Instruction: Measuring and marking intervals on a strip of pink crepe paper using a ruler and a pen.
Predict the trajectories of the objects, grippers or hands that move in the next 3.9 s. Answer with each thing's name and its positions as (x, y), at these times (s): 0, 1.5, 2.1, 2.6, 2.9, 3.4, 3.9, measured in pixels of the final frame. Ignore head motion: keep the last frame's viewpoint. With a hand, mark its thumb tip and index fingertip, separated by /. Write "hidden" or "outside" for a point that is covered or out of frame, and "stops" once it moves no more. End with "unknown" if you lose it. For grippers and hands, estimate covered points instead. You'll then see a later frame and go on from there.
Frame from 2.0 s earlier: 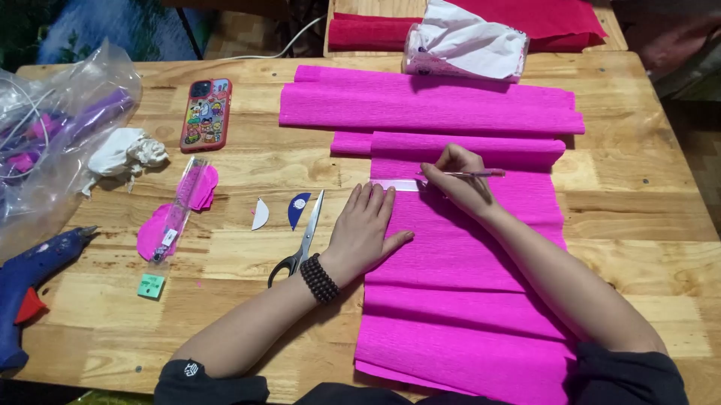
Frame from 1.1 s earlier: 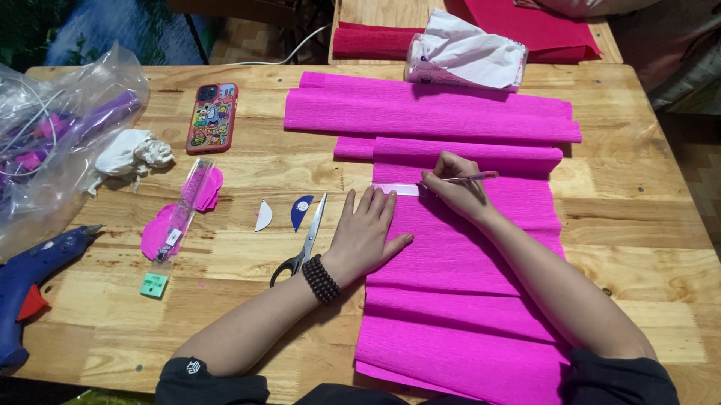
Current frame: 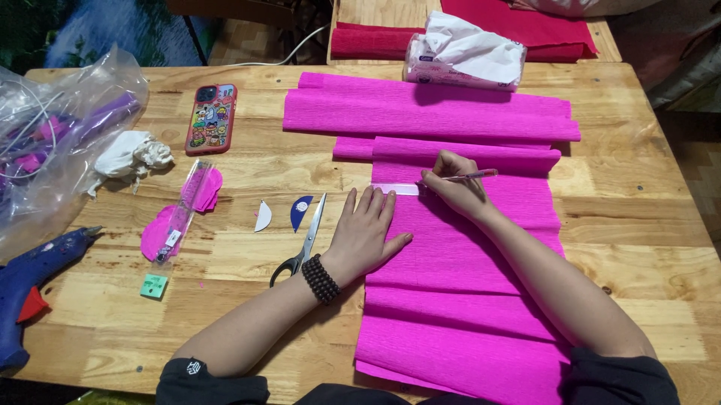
red ballpoint pen: (460, 177) (464, 172) (467, 171) (457, 191) (439, 195) (462, 179) (448, 184)
small patterned plastic ruler: (408, 189) (409, 189) (410, 190) (411, 190) (410, 192) (420, 204) (420, 212)
left hand: (411, 236)/(393, 195) (412, 235)/(392, 195) (412, 237)/(392, 195) (411, 236)/(391, 195) (410, 239)/(390, 199) (408, 250)/(390, 209) (412, 260)/(391, 218)
right hand: (422, 173)/(428, 178) (425, 169)/(431, 175) (426, 164)/(434, 168) (427, 160)/(425, 158) (421, 184)/(416, 168) (444, 165)/(450, 155) (430, 186)/(441, 159)

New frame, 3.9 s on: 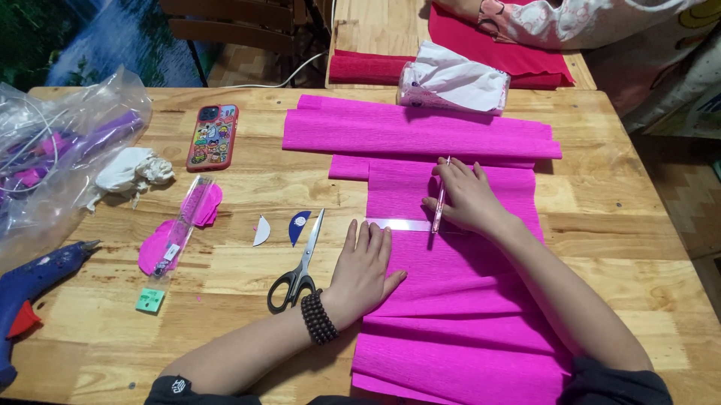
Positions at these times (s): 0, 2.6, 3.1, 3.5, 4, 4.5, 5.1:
red ballpoint pen: (440, 200) hidden hidden (446, 224) (431, 224) (430, 225) (457, 174)
small patterned plastic ruler: (415, 226) (430, 221) (425, 221) (410, 224) (405, 227) (407, 215) (403, 220)
left hand: (407, 273)/(387, 232) (406, 256)/(398, 222) (400, 258)/(393, 223) (399, 264)/(391, 232) (397, 271)/(384, 232) (415, 273)/(391, 220) (415, 275)/(391, 229)

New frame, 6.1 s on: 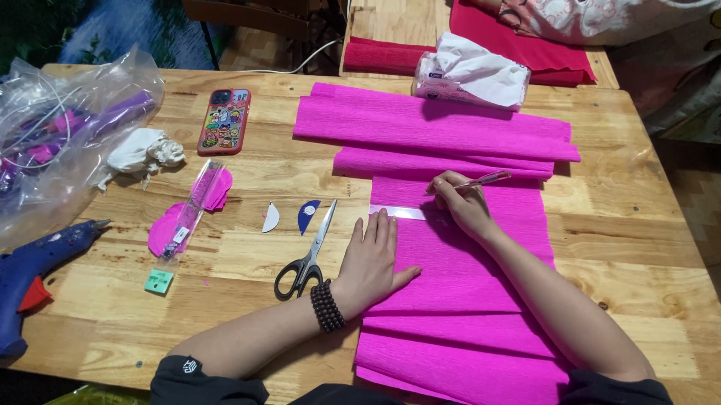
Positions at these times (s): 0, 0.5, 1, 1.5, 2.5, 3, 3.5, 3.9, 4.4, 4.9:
red ballpoint pen: (466, 185) (467, 192) (460, 207) (458, 193) (461, 194) (457, 197) (454, 198) (456, 197) (455, 198) (451, 202)
left hand: (423, 271)/(393, 222) (421, 272)/(389, 221) (423, 272)/(389, 221) (424, 271)/(390, 220) (412, 253)/(397, 216) stops
right hand: (434, 181)/(425, 192) (431, 185)/(422, 196) (427, 192)/(417, 190) (426, 193)/(426, 189) (425, 192)/(425, 189) (424, 194)/(425, 192) (419, 199)/(420, 197) (422, 195)/(423, 194) stops

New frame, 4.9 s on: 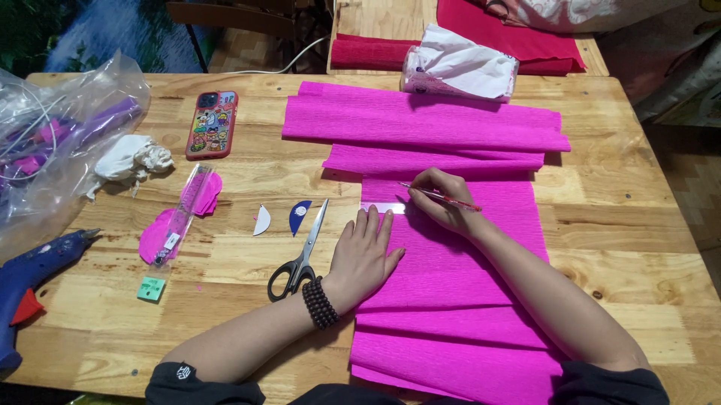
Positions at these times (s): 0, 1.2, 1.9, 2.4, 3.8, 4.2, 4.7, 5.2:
left hand: (404, 249)/(388, 214) (403, 248)/(388, 213) (403, 248)/(388, 214) (402, 246)/(389, 214) (387, 235)/(392, 212) stops
right hand: (412, 190)/(410, 185) (407, 192)/(409, 188) (407, 193)/(407, 189) (413, 194)/(418, 195) stops

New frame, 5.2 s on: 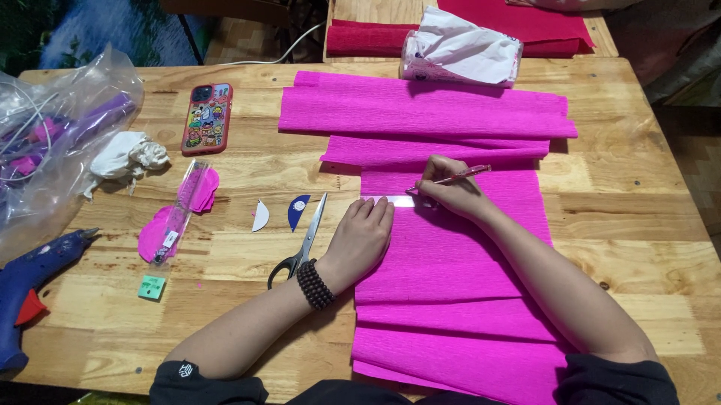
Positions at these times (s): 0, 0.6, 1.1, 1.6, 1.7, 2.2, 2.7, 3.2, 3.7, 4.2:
red ballpoint pen: (451, 180) (450, 180) (451, 183) (450, 183) (450, 182) (446, 192) (443, 187) (456, 205) (453, 267) (454, 248)
small patterned plastic ruler: (400, 201) (400, 201) (399, 201) (400, 202) (399, 201) (401, 206) (390, 195) (386, 228) (389, 205) (386, 221)
large pink crepe paper sheet: (453, 256) (453, 256) (453, 256) (453, 256) (453, 256) (453, 256) (457, 250) (461, 256) (462, 255) (469, 263)
black-handled scissors: (304, 246) (304, 246) (304, 246) (304, 246) (304, 246) (304, 246) (305, 236) (305, 251) (303, 232) (302, 239)
left hand: (388, 229)/(393, 206) (384, 228)/(392, 206) (381, 226)/(392, 207) (379, 226)/(392, 206) (380, 226)/(392, 207) (362, 225)/(377, 204) (353, 224)/(368, 205) (361, 219)/(363, 212) (358, 214)/(365, 210) (358, 224)/(362, 219)
right hand: (412, 187)/(418, 190) (412, 187)/(419, 189) (413, 190)/(420, 191) (414, 191)/(420, 192) (414, 189)/(420, 192) (418, 188)/(415, 178) (420, 184)/(419, 168) (428, 243)/(442, 185) (426, 301)/(445, 242) (427, 281)/(444, 234)

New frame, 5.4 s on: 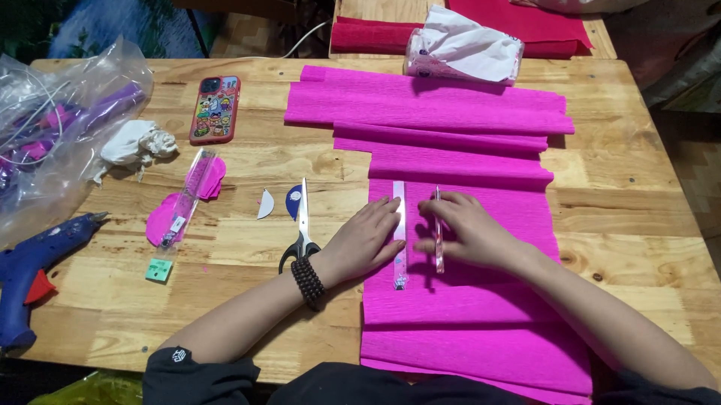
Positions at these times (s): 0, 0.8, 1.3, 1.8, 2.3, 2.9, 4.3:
red ballpoint pen: (438, 231) (460, 211) (460, 209) (457, 211) (456, 213) (454, 216) (451, 259)
right hand: (417, 252)/(420, 216) (435, 205)/(429, 207) (438, 191)/(433, 208) (435, 192)/(434, 210) (433, 195)/(433, 212) (433, 200)/(432, 215) (418, 248)/(432, 263)

